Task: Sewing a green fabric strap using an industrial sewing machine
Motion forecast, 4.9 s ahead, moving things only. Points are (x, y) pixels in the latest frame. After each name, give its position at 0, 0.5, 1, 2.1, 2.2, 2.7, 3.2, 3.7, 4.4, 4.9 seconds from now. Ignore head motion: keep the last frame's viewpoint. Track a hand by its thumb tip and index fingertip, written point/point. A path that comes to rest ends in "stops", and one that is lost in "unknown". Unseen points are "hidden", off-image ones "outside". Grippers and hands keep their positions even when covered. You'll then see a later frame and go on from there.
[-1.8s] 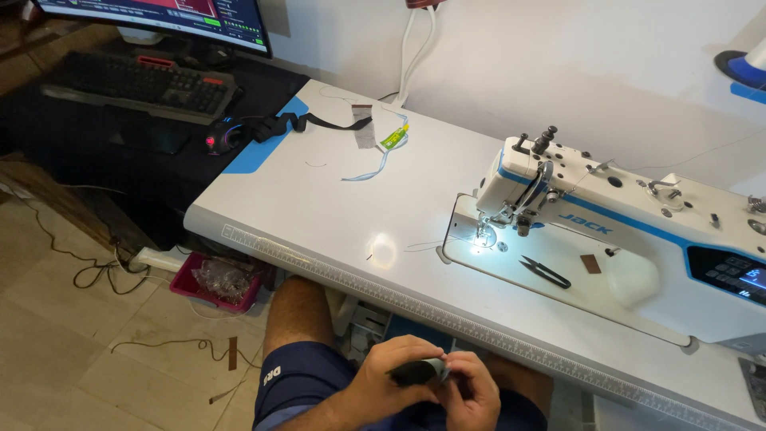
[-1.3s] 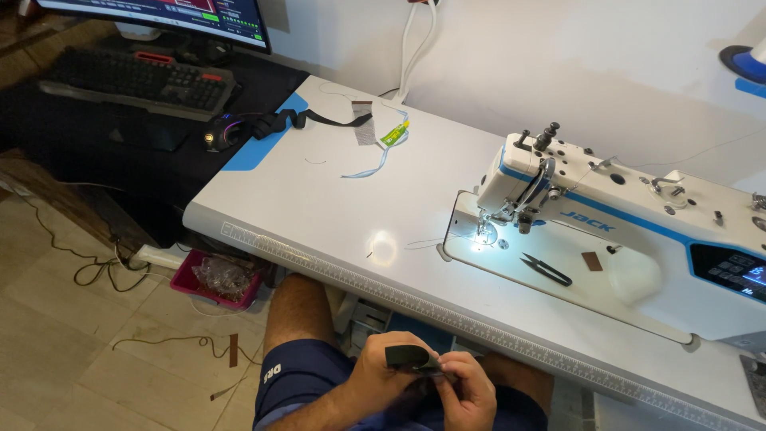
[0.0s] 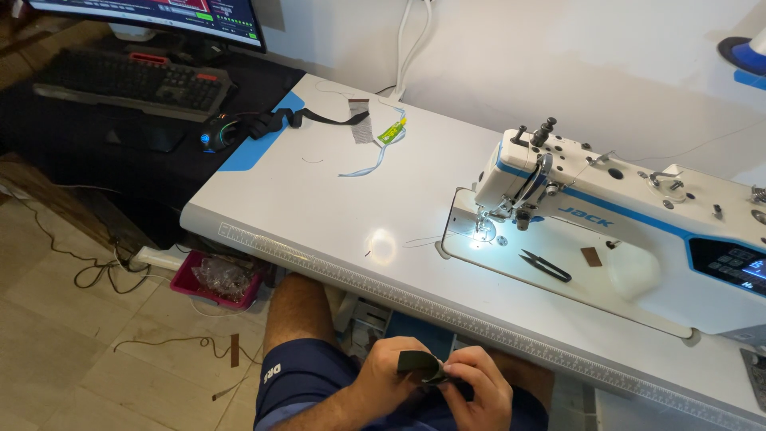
left hand: (429, 371)/(434, 367) (430, 373)/(435, 367) (431, 374)/(437, 368) (434, 371)/(435, 368) (433, 373)/(434, 368) (433, 374)/(436, 368) (437, 369)/(444, 361) (441, 368)/(444, 360) (449, 372)/(448, 360) (446, 376)/(442, 352)
right hand: (437, 377)/(445, 370) (442, 375)/(449, 372) (441, 375)/(449, 372) (439, 374)/(448, 372) (440, 374)/(449, 373) (440, 374)/(449, 371) (450, 371)/(453, 371) (452, 369)/(454, 370) (456, 367)/(459, 371) (451, 374)/(452, 371)

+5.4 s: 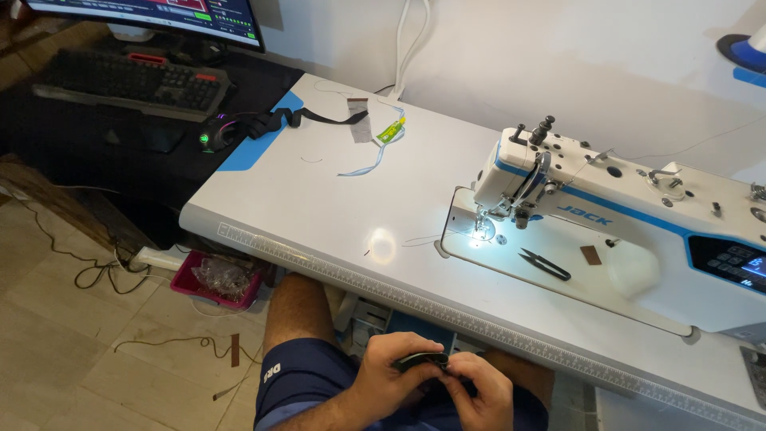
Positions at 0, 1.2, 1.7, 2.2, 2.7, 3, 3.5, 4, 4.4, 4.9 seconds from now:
dark green fabric strap: (427, 359) (427, 358) (431, 358) (435, 358) (442, 356) (443, 355) (447, 351) (448, 356) stops
left hand: (442, 367)/(441, 350) (431, 372)/(414, 368) (441, 377)/(434, 360) (446, 381)/(440, 370) (451, 368)/(442, 366) (449, 365)/(441, 364) (447, 357)/(441, 357) (453, 364)/(443, 362) (459, 367)/(447, 364) (458, 365)/(450, 365)
right hand: (444, 374)/(448, 371) (443, 369)/(451, 374) (443, 372)/(450, 376) (444, 375)/(451, 378) (446, 369)/(453, 367) (450, 368)/(454, 371) (450, 363)/(455, 360) (462, 365)/(463, 368) (462, 367)/(466, 369) (460, 365)/(462, 361)

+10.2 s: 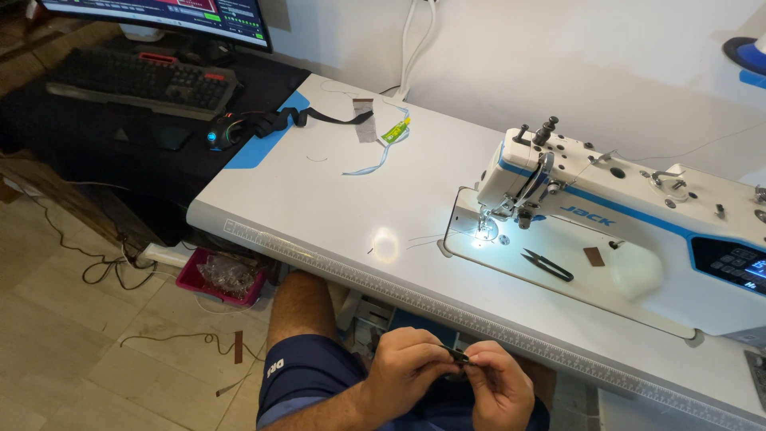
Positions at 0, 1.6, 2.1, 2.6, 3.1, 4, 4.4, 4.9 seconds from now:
dark green fabric strap: (457, 356) (432, 346) (440, 333) (457, 366) (457, 370) (454, 386) (459, 393) (437, 370)
left hand: (460, 363)/(450, 361) (408, 239)/(359, 205) (457, 343)/(466, 293) (463, 370)/(449, 361) (451, 353)/(438, 360) (460, 385)/(438, 378) (465, 397)/(437, 380) (448, 420)/(460, 353)
right hand: (469, 361)/(470, 362) (470, 357)/(471, 361) (472, 357)/(472, 357) (460, 367)/(461, 364) (448, 374)/(458, 369) (453, 391)/(461, 388) (451, 401)/(454, 387) (463, 393)/(473, 384)

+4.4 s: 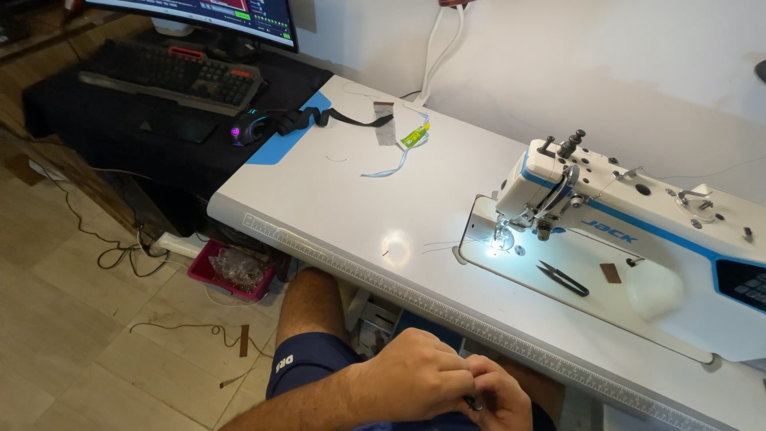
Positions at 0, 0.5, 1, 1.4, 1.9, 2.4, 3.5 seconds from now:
dark green fabric strap: (473, 401) (453, 377) (450, 366) (451, 366) (451, 366) (454, 369) (459, 372)
left hand: (480, 406)/(451, 387) (466, 427)/(479, 361) (465, 366)/(467, 328) (469, 373)/(470, 340) (468, 373)/(469, 343) (466, 375)/(466, 349) (471, 370)/(472, 350)
right hand: (464, 409)/(467, 395) (477, 402)/(487, 393) (468, 384)/(476, 370) (470, 379)/(476, 380) (469, 379)/(477, 381) (474, 382)/(479, 382) (471, 377)/(474, 372)

